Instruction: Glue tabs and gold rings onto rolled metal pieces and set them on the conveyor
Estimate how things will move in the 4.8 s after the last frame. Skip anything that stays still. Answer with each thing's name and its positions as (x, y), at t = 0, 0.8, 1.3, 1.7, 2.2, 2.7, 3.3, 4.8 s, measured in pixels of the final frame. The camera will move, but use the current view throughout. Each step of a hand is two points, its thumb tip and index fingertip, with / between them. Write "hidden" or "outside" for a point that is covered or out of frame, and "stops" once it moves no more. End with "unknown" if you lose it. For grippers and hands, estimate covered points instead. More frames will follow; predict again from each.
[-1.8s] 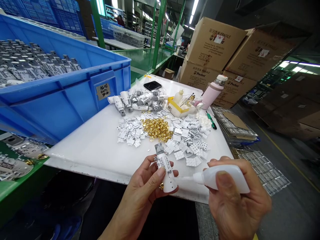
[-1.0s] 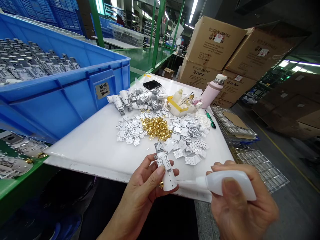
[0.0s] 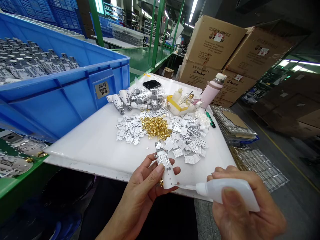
rolled white metal piece with gold ring: (166, 167) (167, 170) (167, 170) (167, 170) (166, 170) (162, 168) (153, 161) (168, 178)
white squeeze glue bottle: (229, 193) (239, 190) (231, 189) (249, 204) (236, 198) (245, 164) (223, 153) (224, 152)
left hand: (164, 163)/(166, 155) (164, 165)/(170, 151) (163, 165)/(170, 151) (161, 165)/(168, 152) (161, 165)/(169, 152) (158, 164)/(164, 151) (150, 158)/(153, 147) (167, 166)/(174, 169)
right hand: (223, 185)/(217, 179) (236, 183)/(224, 179) (225, 180)/(219, 178) (243, 194)/(228, 186) (234, 190)/(226, 185) (254, 162)/(240, 161) (227, 155)/(231, 151) (197, 173)/(193, 170)

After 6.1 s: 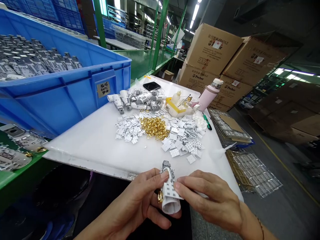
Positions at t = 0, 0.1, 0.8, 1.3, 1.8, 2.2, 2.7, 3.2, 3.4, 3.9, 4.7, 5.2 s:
rolled white metal piece with gold ring: (170, 190) (169, 191) (150, 171) (133, 172) (135, 173) (134, 171) (148, 159) (149, 159) (148, 159) (145, 161) (139, 158) (133, 157)
small patterned metal tab: (174, 191) (173, 192) (151, 186) (133, 188) hidden hidden hidden hidden hidden hidden hidden hidden
small patterned metal tab: hidden hidden hidden hidden hidden (168, 114) (158, 157) (157, 162) (155, 166) (150, 169) (144, 165) (138, 164)
left hand: (169, 171)/(180, 180) (170, 172)/(181, 183) (149, 179)/(149, 158) (131, 179)/(138, 156) (134, 181)/(138, 156) (133, 178)/(135, 154) (150, 164)/(148, 148) (150, 163)/(148, 147) (150, 164)/(150, 145) (148, 168)/(145, 149) (141, 163)/(138, 147) (134, 161)/(133, 145)
right hand: (191, 197)/(174, 193) (191, 199)/(174, 195) (171, 141)/(167, 142) (160, 112)/(159, 116) (163, 120)/(166, 119) (166, 115)/(166, 119) (167, 166)/(158, 161) (169, 173)/(157, 163) (169, 178)/(154, 167) (172, 157)/(166, 155) (158, 151)/(151, 152) (160, 155)/(157, 153)

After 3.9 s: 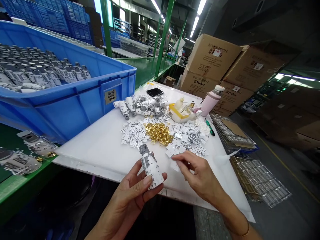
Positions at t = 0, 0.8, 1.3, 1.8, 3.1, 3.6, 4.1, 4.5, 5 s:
rolled white metal piece with gold ring: (151, 167) (145, 164) (140, 163) (146, 169) (154, 173) (160, 173) (166, 173) (174, 160) (142, 157)
small patterned metal tab: (157, 175) (150, 171) (145, 170) hidden hidden hidden hidden hidden hidden
small patterned metal tab: hidden hidden (161, 160) (167, 159) (160, 179) hidden hidden hidden hidden
left hand: (155, 174)/(151, 155) (148, 169)/(144, 152) (141, 166)/(140, 151) (145, 172)/(147, 160) (153, 176)/(155, 165) unknown
right hand: (178, 163)/(171, 161) (163, 157)/(156, 157) (165, 161)/(162, 159) (173, 163)/(168, 159) (177, 195)/(160, 180) unknown

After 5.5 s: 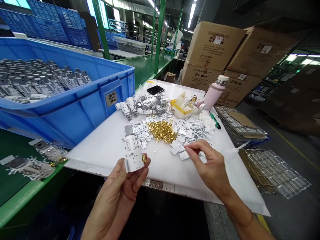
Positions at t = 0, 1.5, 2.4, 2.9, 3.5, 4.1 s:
rolled white metal piece with gold ring: (133, 150) (171, 165) (171, 166) (172, 166) (173, 167) (168, 165)
white squeeze glue bottle: (229, 154) hidden (225, 173) (240, 181) (232, 180) (243, 146)
left hand: (129, 163)/(132, 156) (167, 173)/(170, 171) (167, 173)/(169, 176) (167, 173)/(171, 171) (167, 175)/(172, 172) (162, 175)/(166, 173)

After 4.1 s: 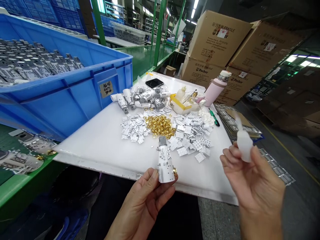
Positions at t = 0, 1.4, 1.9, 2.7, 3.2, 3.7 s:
rolled white metal piece with gold ring: (165, 161) (123, 149) (130, 149) (132, 149) (148, 151) (148, 151)
white squeeze glue bottle: (245, 144) (227, 154) stops
small patterned metal tab: hidden (148, 141) (152, 149) (153, 150) (150, 157) (148, 162)
left hand: (159, 171)/(163, 169) (117, 163)/(121, 156) (124, 162)/(131, 154) (125, 164)/(128, 159) (142, 163)/(143, 163) (143, 163)/(145, 166)
right hand: (247, 150)/(235, 148) (150, 141)/(149, 143) (156, 150)/(153, 154) (159, 152)/(156, 155) (160, 163)/(153, 158) (158, 167)/(152, 160)

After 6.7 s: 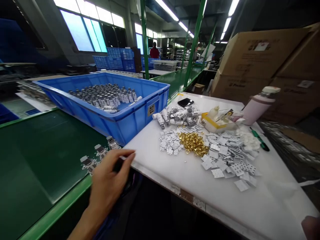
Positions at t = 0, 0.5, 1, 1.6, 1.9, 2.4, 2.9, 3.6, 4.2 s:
white squeeze glue bottle: (286, 191) (286, 191) (294, 186) (316, 197) (319, 202) (319, 206) outside (310, 208) (305, 209)
rolled white metal piece: (161, 120) (161, 116) (179, 146) (206, 180) (206, 180) (205, 177) (206, 178) (214, 179) (214, 180)
left hand: (133, 157)/(133, 153) (164, 115)/(161, 115) (179, 148)/(178, 139) (206, 174)/(208, 169) (209, 173)/(208, 170) (203, 172)/(212, 167) (204, 175)/(212, 168) (208, 176)/(220, 172) (209, 178)/(221, 173)

